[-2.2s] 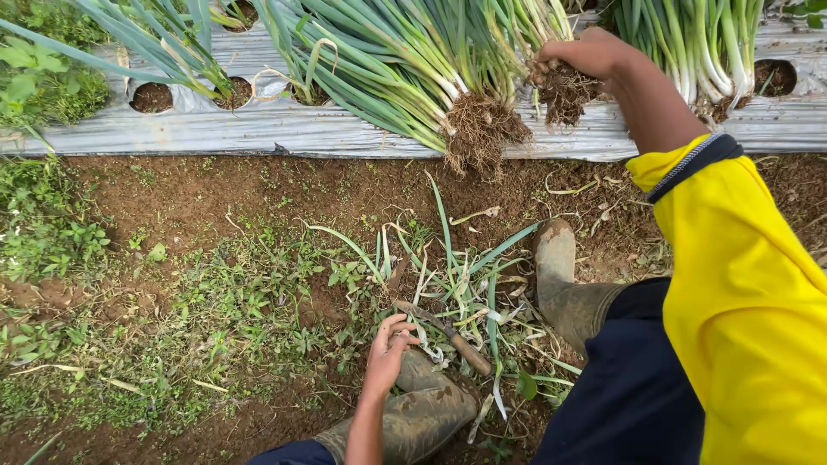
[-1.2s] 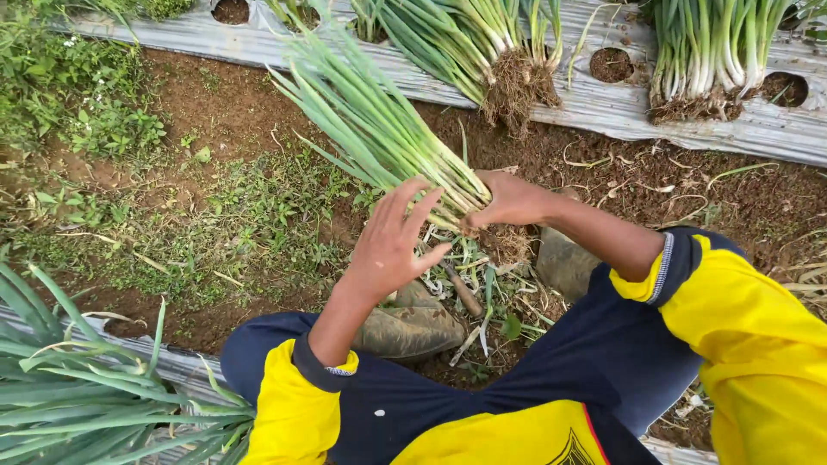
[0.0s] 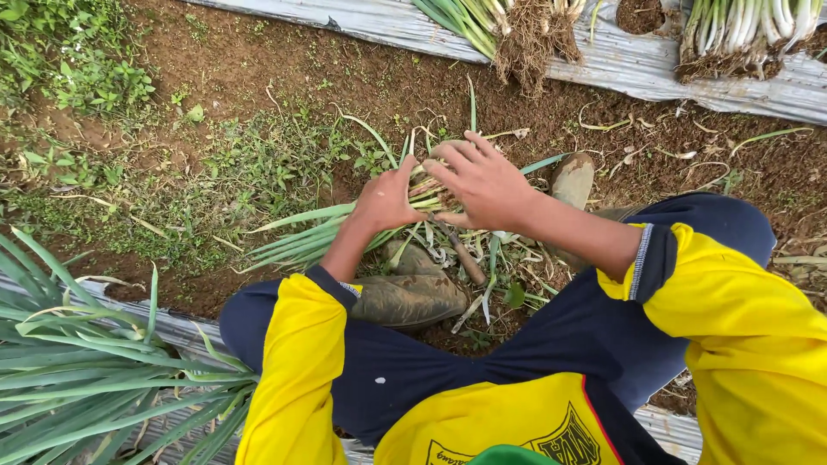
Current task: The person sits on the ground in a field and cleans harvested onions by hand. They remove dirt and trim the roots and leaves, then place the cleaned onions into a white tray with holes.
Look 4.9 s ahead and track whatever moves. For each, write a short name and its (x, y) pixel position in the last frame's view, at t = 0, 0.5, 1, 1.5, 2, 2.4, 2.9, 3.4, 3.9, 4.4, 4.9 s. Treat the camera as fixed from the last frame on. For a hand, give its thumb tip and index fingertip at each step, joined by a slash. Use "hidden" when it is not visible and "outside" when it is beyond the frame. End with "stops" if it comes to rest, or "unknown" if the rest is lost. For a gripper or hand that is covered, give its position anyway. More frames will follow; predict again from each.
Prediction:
bunch of green onions: (359, 222) (302, 209) (296, 211) (288, 211) (287, 210) (289, 211) (285, 226) (282, 227) (289, 227) stops
sickle with wooden handle: (456, 243) (456, 243) (446, 228) (445, 232) (431, 205) (436, 197) (404, 225) (400, 224) (402, 211) (404, 226) (418, 188)
left hand: (425, 218)/(412, 172) (361, 207)/(361, 173) (359, 209)/(355, 170) (360, 205)/(354, 162) (350, 199)/(344, 157) (340, 202)/(346, 169) (327, 203)/(337, 174) (323, 207)/(334, 180) (334, 207)/(342, 186) (336, 202)/(345, 186) (332, 199)/(346, 179)
right hand: (435, 212)/(430, 165) (490, 228)/(492, 227) (454, 266)/(467, 247) (460, 276)/(470, 258) (437, 245)/(446, 235) (437, 244)/(445, 231) (426, 272)/(437, 260) (419, 266)/(418, 261) (426, 263)/(436, 238) (419, 276)/(431, 253) (415, 249)/(431, 228)

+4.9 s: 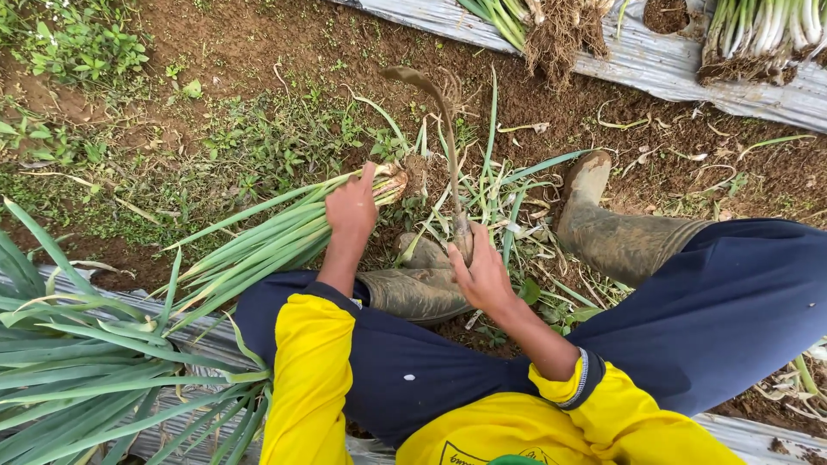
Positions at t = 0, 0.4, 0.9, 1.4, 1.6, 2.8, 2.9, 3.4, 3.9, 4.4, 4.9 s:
bunch of green onions: (310, 220) (309, 215) (312, 207) (308, 205) (310, 203) (385, 190) (395, 194) (420, 223) (425, 231) (319, 180) (293, 210)
sickle with wooden handle: (455, 187) (433, 222) (433, 212) (434, 210) (436, 211) (503, 181) (500, 177) (458, 162) (455, 175) (503, 175) (442, 202)
left hand: (353, 197)/(367, 177) (356, 199)/(370, 174) (368, 197)/(371, 172) (353, 187)/(360, 167) (350, 187)/(355, 153) (368, 187)/(325, 170) (382, 175)/(338, 165) (401, 206)/(387, 183) (442, 213)/(405, 175) (375, 155)/(351, 124) (336, 183)/(346, 163)
right hand: (444, 249)/(458, 228) (443, 267)/(453, 266) (437, 266)/(453, 247) (446, 255)/(449, 247) (445, 252)/(449, 243) (472, 229)/(480, 224) (469, 226)/(478, 220) (444, 219)/(450, 200) (447, 220)/(456, 201) (492, 221)/(502, 203) (450, 249)/(459, 235)

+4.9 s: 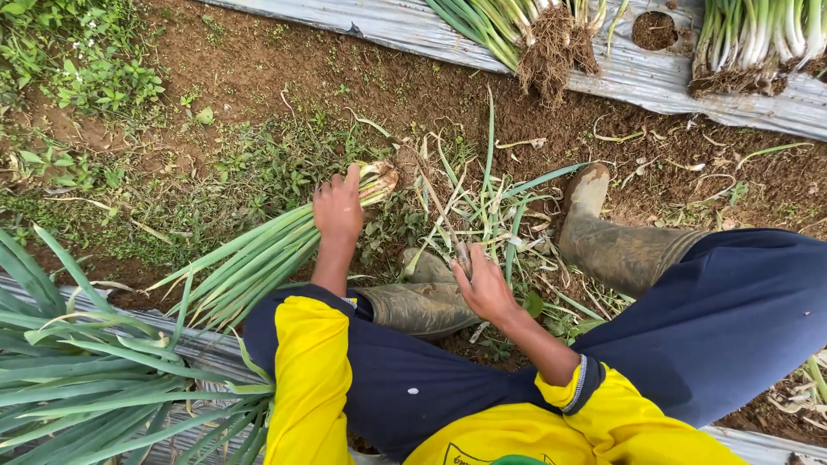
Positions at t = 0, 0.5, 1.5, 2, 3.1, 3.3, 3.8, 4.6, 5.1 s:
sickle with wooden handle: (445, 220) (444, 224) (447, 234) (463, 219) (434, 228) (446, 234) (462, 216) (443, 226) (443, 237)
right hand: (453, 265)/(462, 252) (449, 267)/(461, 255) (437, 266)/(447, 259) (449, 275)/(470, 253) (445, 279)/(453, 270) (447, 263)/(455, 259) (459, 263)/(467, 248) (454, 275)/(457, 268) (449, 273)/(456, 269)

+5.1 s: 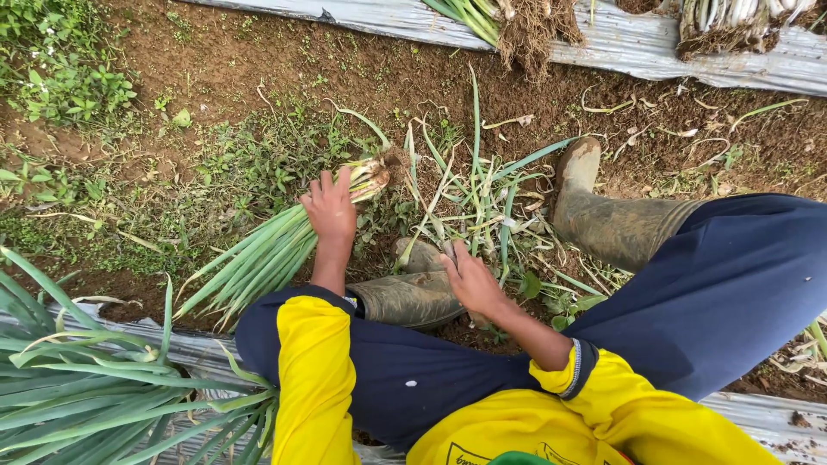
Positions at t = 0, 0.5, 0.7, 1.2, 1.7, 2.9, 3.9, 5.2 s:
bunch of green onions: (297, 229) (297, 225) (300, 228) (299, 225) (301, 224) (298, 225) (310, 211) (318, 245)
sickle with wooden handle: (433, 226) (440, 215) (471, 199) (444, 220) (475, 200) (447, 222) (438, 221) (510, 211)
left hand: (343, 201)/(343, 183) (340, 198)/(343, 180) (345, 197)/(341, 176) (343, 194)/(341, 175) (342, 191)/(337, 169) (348, 193)/(342, 176) (359, 194)/(351, 176) (393, 239)/(400, 196)
right hand: (441, 262)/(448, 258) (449, 252)/(452, 251) (459, 251)/(456, 248) (454, 241)/(442, 254) (455, 249)/(456, 241) (454, 245)/(446, 257) (447, 247)/(441, 262) (500, 237)/(500, 239)

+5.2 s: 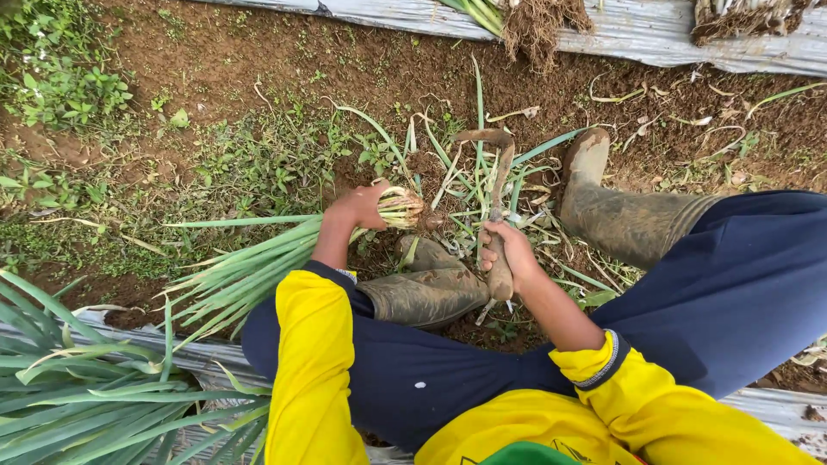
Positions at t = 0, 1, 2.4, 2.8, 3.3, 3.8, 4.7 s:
bunch of green onions: (304, 243) (353, 268) (341, 250) (287, 226) (280, 242) (284, 243) (293, 232)
sickle with wooden handle: (498, 196) (492, 195) (487, 196) (431, 209) (426, 207) (439, 219) (442, 219)
left hand: (380, 231)/(385, 186) (414, 231)/(395, 224) (398, 248)/(401, 211) (335, 195)/(346, 175) (329, 204)/(331, 189) (331, 202)/(331, 180) (336, 197)/(345, 171)
right hand: (488, 223)/(489, 225) (485, 222)/(481, 218) (475, 225)/(473, 224) (443, 255)/(449, 239) (440, 256)/(448, 238) (448, 246)/(441, 254) (445, 245)/(439, 249)

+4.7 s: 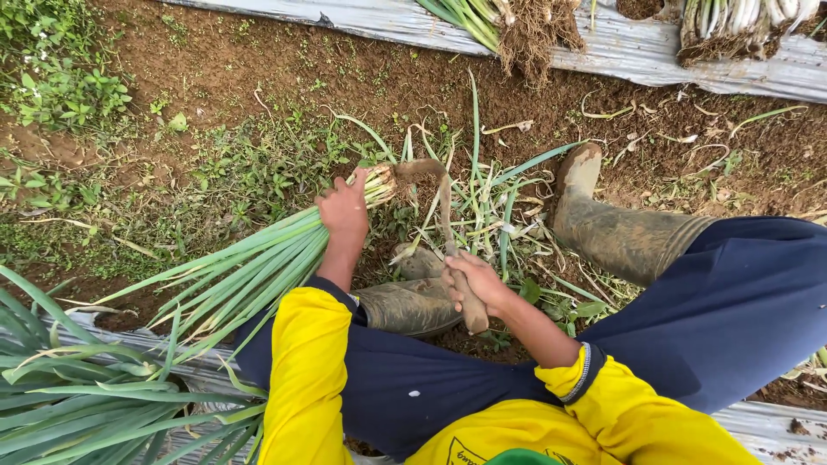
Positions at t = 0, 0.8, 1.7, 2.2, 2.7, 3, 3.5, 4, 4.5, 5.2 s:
bunch of green onions: (300, 235) (302, 229) (283, 250) (281, 250) (280, 250) (283, 250) (284, 245) (287, 248) (290, 241) (295, 227)
sickle with wooden handle: (447, 230) (436, 238) (430, 241) (454, 223) (444, 231) (470, 210) (447, 226) (439, 227) (468, 204) (460, 218)
left hand: (344, 203)/(354, 178) (346, 197)/(365, 169) (341, 229)/(336, 211) (343, 218)/(340, 189) (349, 215)/(339, 202) (349, 215)/(336, 194) (350, 218)/(338, 187) (357, 210)/(338, 184) (368, 211)/(342, 181) (347, 200)/(338, 172)
right hand: (449, 256)/(442, 259) (433, 270)/(450, 256) (445, 286)/(459, 265) (449, 266)/(458, 269) (450, 270)/(461, 259) (462, 259)/(468, 250) (455, 260)/(447, 266) (451, 278)/(466, 254) (462, 264)/(471, 253) (454, 264)/(468, 256)

